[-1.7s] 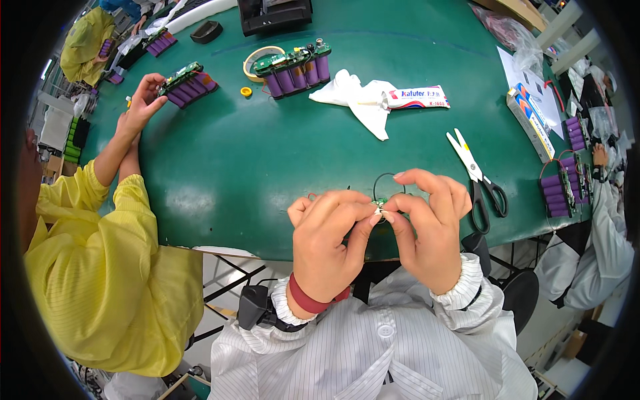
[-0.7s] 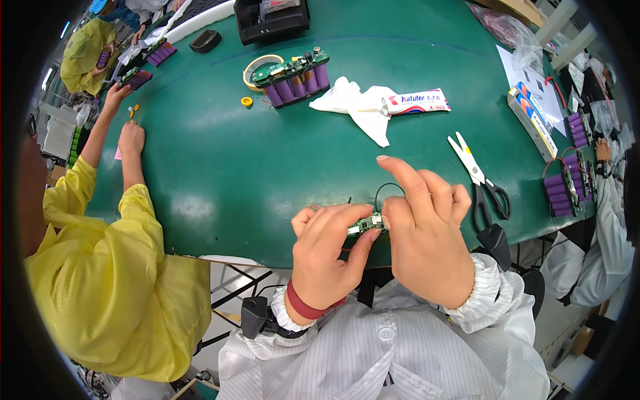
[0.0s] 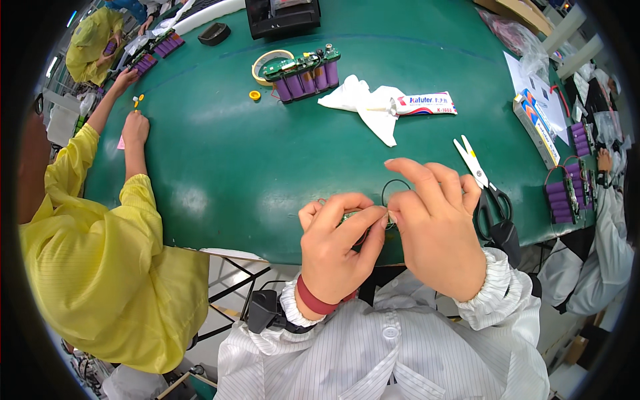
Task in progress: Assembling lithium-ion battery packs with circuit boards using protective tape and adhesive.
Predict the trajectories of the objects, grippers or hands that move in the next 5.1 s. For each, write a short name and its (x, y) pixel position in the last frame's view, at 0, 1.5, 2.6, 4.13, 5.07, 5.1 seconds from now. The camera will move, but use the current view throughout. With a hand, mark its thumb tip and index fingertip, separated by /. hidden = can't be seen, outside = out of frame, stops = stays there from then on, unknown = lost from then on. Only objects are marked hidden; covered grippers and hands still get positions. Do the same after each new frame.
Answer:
purple battery pack with green circuit board: (368, 219) (372, 225) (383, 217) (379, 219) (371, 216) (372, 216)
left hand: (378, 224)/(380, 213) (380, 224)/(378, 217) (376, 225)/(372, 219) (380, 217)/(376, 211) (368, 210)/(367, 204) (368, 211)/(367, 203)
right hand: (403, 219)/(405, 210) (406, 215)/(408, 209) (399, 234)/(408, 223) (385, 240)/(393, 230) (391, 212)/(397, 208) (392, 212)/(398, 209)

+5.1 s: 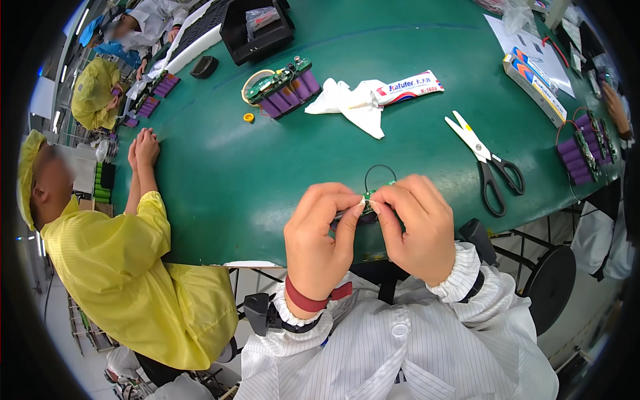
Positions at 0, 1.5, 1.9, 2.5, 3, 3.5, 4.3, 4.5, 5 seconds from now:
right hand: (381, 203)/(384, 200) (393, 210)/(393, 197) (396, 186)/(394, 186) (398, 194)/(401, 187) (385, 196)/(386, 186) (384, 193)/(382, 189) (382, 201)/(382, 200) (383, 205)/(383, 201) (384, 208)/(384, 198)

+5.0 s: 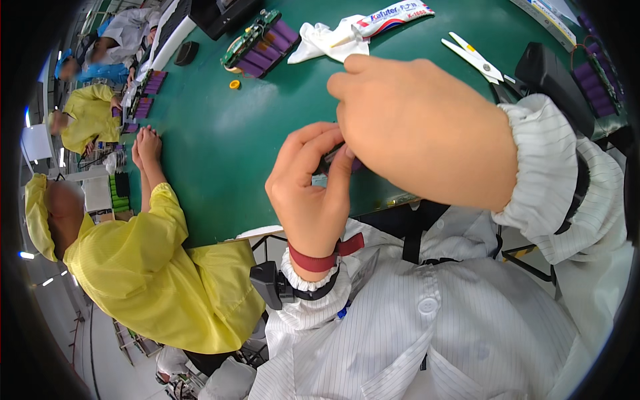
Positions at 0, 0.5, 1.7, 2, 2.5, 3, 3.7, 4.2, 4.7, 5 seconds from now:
purple battery pack with green circuit board: (352, 158) (357, 153) (350, 156) (358, 146) (359, 147) (359, 147) (353, 157) (351, 162) (358, 149) (355, 153)
left hand: (343, 151)/(340, 135) (344, 135)/(337, 127) (327, 128)/(322, 121) (332, 128)/(323, 127) (320, 136)/(313, 130) (328, 132)/(322, 130) (330, 140)/(315, 120) (328, 137)/(319, 131) (339, 147)/(328, 133) (351, 151)/(340, 137)
right hand: (381, 142)/(378, 129) (368, 137)/(372, 126) (389, 144)/(393, 137) (392, 143)/(394, 136) (398, 138)/(399, 131) (385, 119)/(387, 113) (405, 136)/(406, 129) (394, 132)/(396, 125) (387, 130)/(389, 126) (383, 122)/(384, 119)

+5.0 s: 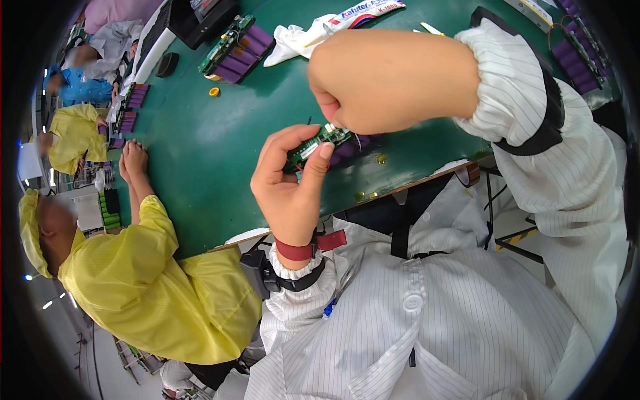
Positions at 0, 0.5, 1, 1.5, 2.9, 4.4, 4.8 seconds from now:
purple battery pack with green circuit board: (333, 146) (340, 144) (339, 142) (348, 120) (318, 108) stops
black-handled scissors: (436, 33) (436, 33) (436, 33) (436, 33) (436, 33) (472, 62) (469, 61)
left hand: (329, 145)/(317, 132) (337, 143)/(325, 131) (339, 169)/(282, 133) (347, 135)/(320, 118) (360, 215)/(331, 180) (483, 188)/(486, 191) (481, 188)/(480, 187)
right hand: (357, 112)/(358, 110) (371, 121)/(369, 115) (406, 130)/(405, 111) (385, 138)/(385, 129) (506, 108)/(497, 90) (505, 90)/(504, 69) (504, 93)/(504, 70)

